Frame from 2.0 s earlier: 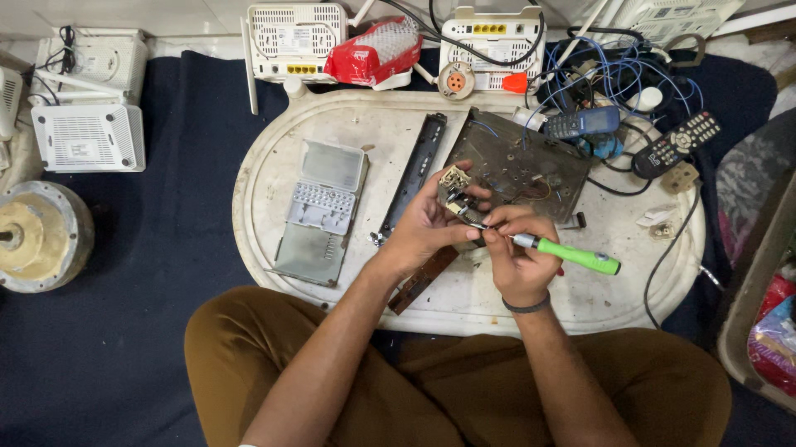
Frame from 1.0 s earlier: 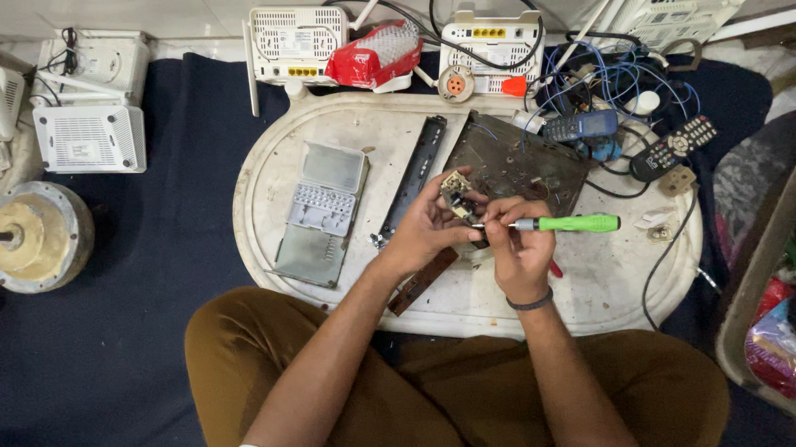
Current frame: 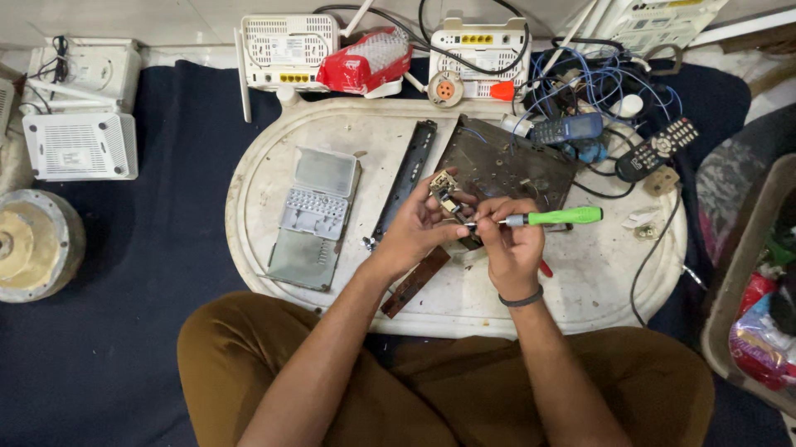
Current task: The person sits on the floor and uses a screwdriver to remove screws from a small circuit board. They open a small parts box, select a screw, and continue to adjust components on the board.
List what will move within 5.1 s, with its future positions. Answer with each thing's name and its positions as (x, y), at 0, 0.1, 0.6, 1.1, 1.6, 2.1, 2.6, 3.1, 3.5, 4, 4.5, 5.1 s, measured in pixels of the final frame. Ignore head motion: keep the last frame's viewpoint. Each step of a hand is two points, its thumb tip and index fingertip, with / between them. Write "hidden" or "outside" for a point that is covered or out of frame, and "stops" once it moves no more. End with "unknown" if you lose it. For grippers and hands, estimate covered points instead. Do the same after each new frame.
green-handled screwdriver: (542, 219) (539, 220) (537, 216) (536, 216) (551, 215) (538, 237) (521, 246) (503, 254) (501, 253) (503, 252) (481, 263) (480, 261)
small green circuit board: (449, 199) (449, 198) (449, 197) (450, 196) (449, 194) (461, 195) (470, 198) (470, 200) (470, 197) (470, 198) (458, 194) (460, 194)
left hand: (466, 233)/(457, 169) (467, 233)/(458, 168) (464, 232)/(455, 170) (464, 232)/(456, 170) (454, 218)/(445, 165) (446, 203)/(468, 192) (445, 202)/(468, 193) (444, 204)/(466, 197) (446, 203)/(466, 196) (447, 203)/(467, 193) (438, 197)/(458, 181) (442, 199)/(463, 185)
right hand: (481, 222)/(498, 216) (480, 222)/(496, 216) (481, 221)/(495, 214) (480, 220)/(494, 215) (497, 214)/(509, 208) (481, 221)/(500, 218) (470, 221)/(486, 220) (461, 221)/(479, 223) (462, 220)/(479, 222) (463, 218)/(479, 220) (451, 229)/(466, 227) (450, 228)/(464, 225)

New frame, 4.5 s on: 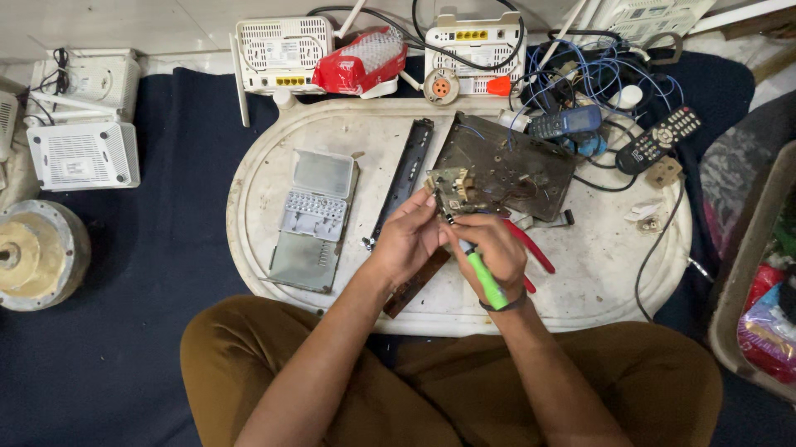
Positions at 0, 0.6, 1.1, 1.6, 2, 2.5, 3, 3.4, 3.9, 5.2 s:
green-handled screwdriver: (476, 263) (476, 262) (467, 266) (476, 262) (489, 260) (485, 260) (493, 253) (492, 250) (494, 252) (489, 247)
right hand: (445, 230)/(460, 228) (444, 229)/(458, 226) (447, 226)/(457, 229) (447, 224)/(462, 226) (457, 216)/(473, 223) (452, 219)/(467, 222) (458, 214)/(474, 218) (456, 215)/(470, 217) (459, 213)/(474, 218) (450, 218)/(463, 218)

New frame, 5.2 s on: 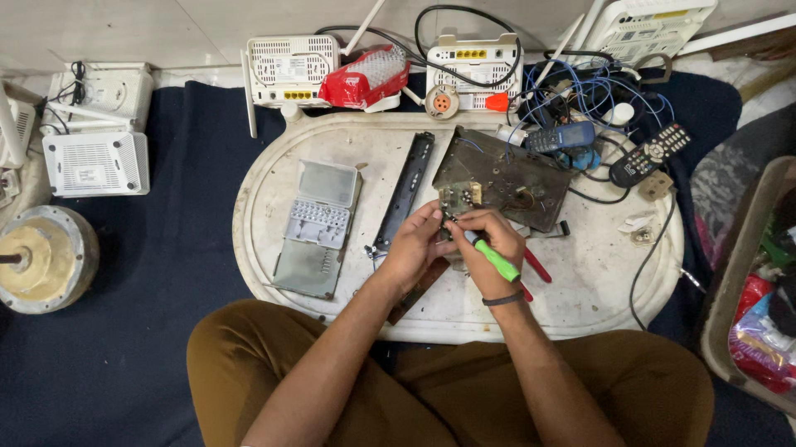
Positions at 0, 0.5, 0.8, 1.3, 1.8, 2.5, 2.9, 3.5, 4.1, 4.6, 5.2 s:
green-handled screwdriver: (489, 253) (515, 250) (509, 250) (502, 252) (528, 238) (526, 234) (524, 235) (533, 230) (521, 230) (427, 210) (370, 194)
small green circuit board: (459, 204) (443, 211) (443, 212) (439, 209) (435, 206) (429, 205) (433, 207) (446, 233) (456, 256) (422, 299) (422, 299)
left hand: (439, 211)/(457, 204) (425, 209)/(441, 200) (425, 210)/(440, 198) (435, 221)/(441, 199) (438, 227)/(440, 199) (438, 210)/(440, 198) (440, 212)/(447, 202) (450, 239)/(439, 211) (442, 248)/(434, 217) (423, 202)/(437, 192) (371, 187)/(373, 175)
right hand: (451, 226)/(464, 225) (473, 218)/(488, 217) (466, 221)/(476, 216) (465, 223)/(471, 214) (495, 209)/(494, 214) (490, 214)/(491, 217) (485, 217)/(487, 227) (501, 205)/(498, 220) (487, 219)/(485, 209) (447, 252)/(433, 261) (447, 242)/(436, 243)

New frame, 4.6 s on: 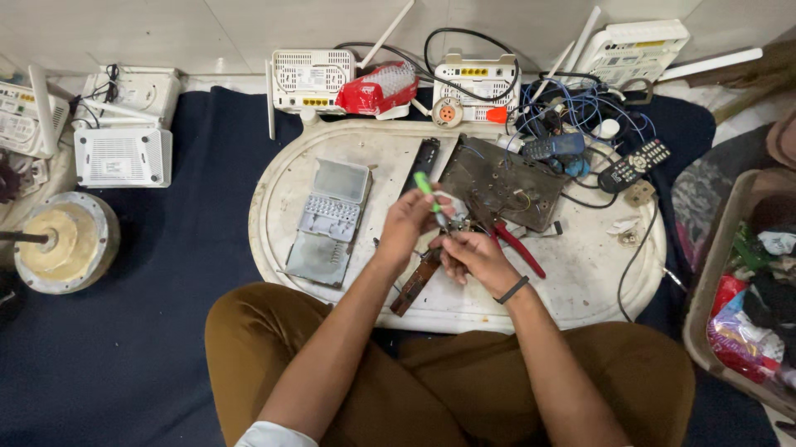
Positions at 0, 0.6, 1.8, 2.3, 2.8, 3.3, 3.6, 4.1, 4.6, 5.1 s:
green-handled screwdriver: (433, 202) (371, 182) (415, 224) stops
clear plastic screwdriver bit box: (336, 201) (336, 201) (336, 199) (358, 196) (371, 204) (381, 213) (376, 212) (379, 198) (403, 199) (420, 201)
grey metal cover plate: (320, 253) (320, 253) (320, 252) (326, 249) (329, 249) (346, 237) stops
left hand: (429, 197)/(441, 189) (381, 182)/(383, 173) (380, 218)/(364, 198) (380, 211)/(361, 188) (391, 216)/(346, 183) (362, 191)/(351, 189) (345, 185)/(343, 187) (341, 185)/(341, 188) (369, 185)/(372, 187) (391, 189)/(392, 190)
right hand: (449, 242)/(436, 251) (450, 234)/(439, 237) (457, 226)/(447, 226) (455, 229)/(445, 227) (452, 230)/(443, 227) (453, 229)/(444, 227) (453, 229)/(444, 227) (457, 225)/(443, 225) (472, 219)/(464, 237) (458, 226)/(456, 217)

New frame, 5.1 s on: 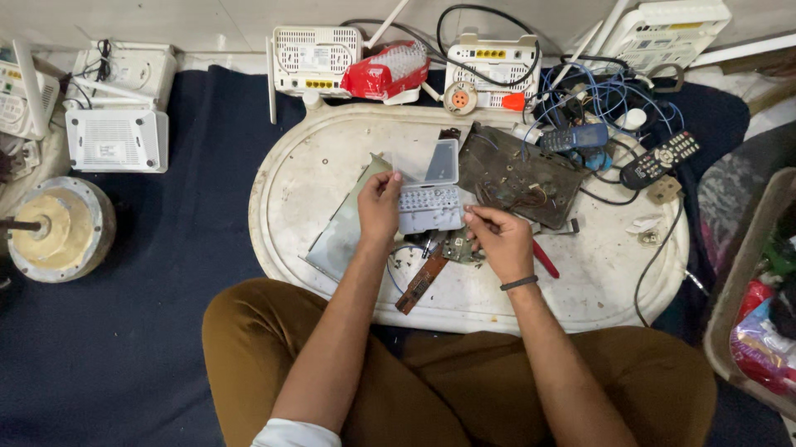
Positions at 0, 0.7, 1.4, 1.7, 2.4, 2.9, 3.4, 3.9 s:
clear plastic screwdriver bit box: (428, 189) (447, 195) (456, 200) (459, 202) (453, 198) stops
left hand: (397, 176)/(398, 177) (416, 180)/(418, 178) (431, 186)/(433, 181) (432, 187)/(434, 183) (422, 182)/(426, 179) stops
right hand: (468, 217)/(467, 207) (473, 219)/(469, 223) (473, 226)/(477, 236) (473, 220)/(475, 235) (475, 214)/(487, 239) (484, 208)/(482, 235) (469, 220)/(472, 211) (469, 217)/(485, 193)

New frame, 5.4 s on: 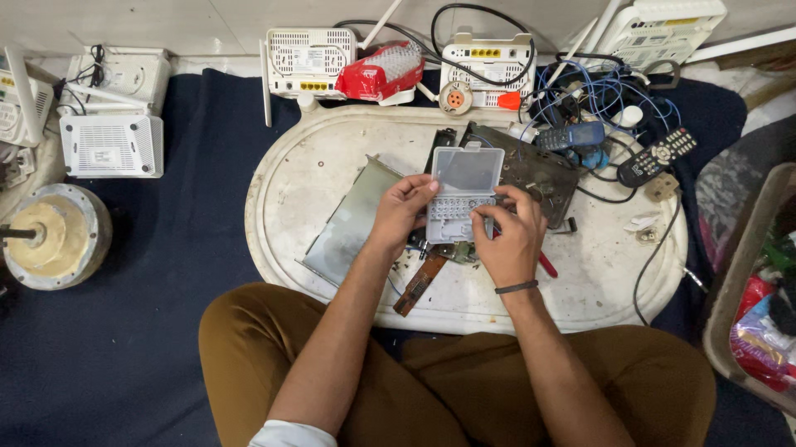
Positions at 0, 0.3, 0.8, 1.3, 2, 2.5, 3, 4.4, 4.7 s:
green-handled screwdriver: hidden hidden hidden (435, 215) (435, 215) (442, 201) (437, 207) (432, 186) (431, 186)
clear plastic screwdriver bit box: (464, 195) (467, 198) (464, 200) (400, 194) (369, 196) stops
left hand: (434, 186)/(436, 182) (439, 188)/(440, 184) (435, 187)/(436, 184) (370, 173)/(371, 171) (413, 186)/(413, 168) (432, 227)/(440, 212) (434, 219)/(436, 206) (416, 181)/(426, 189) (417, 182)/(427, 189)
right hand: (472, 218)/(478, 213) (475, 218)/(480, 213) (472, 222)/(480, 220) (497, 205)/(504, 205) (511, 195)/(515, 194) (514, 194)/(523, 190) (508, 196)/(514, 191) (483, 204)/(485, 193) (483, 204)/(484, 193)

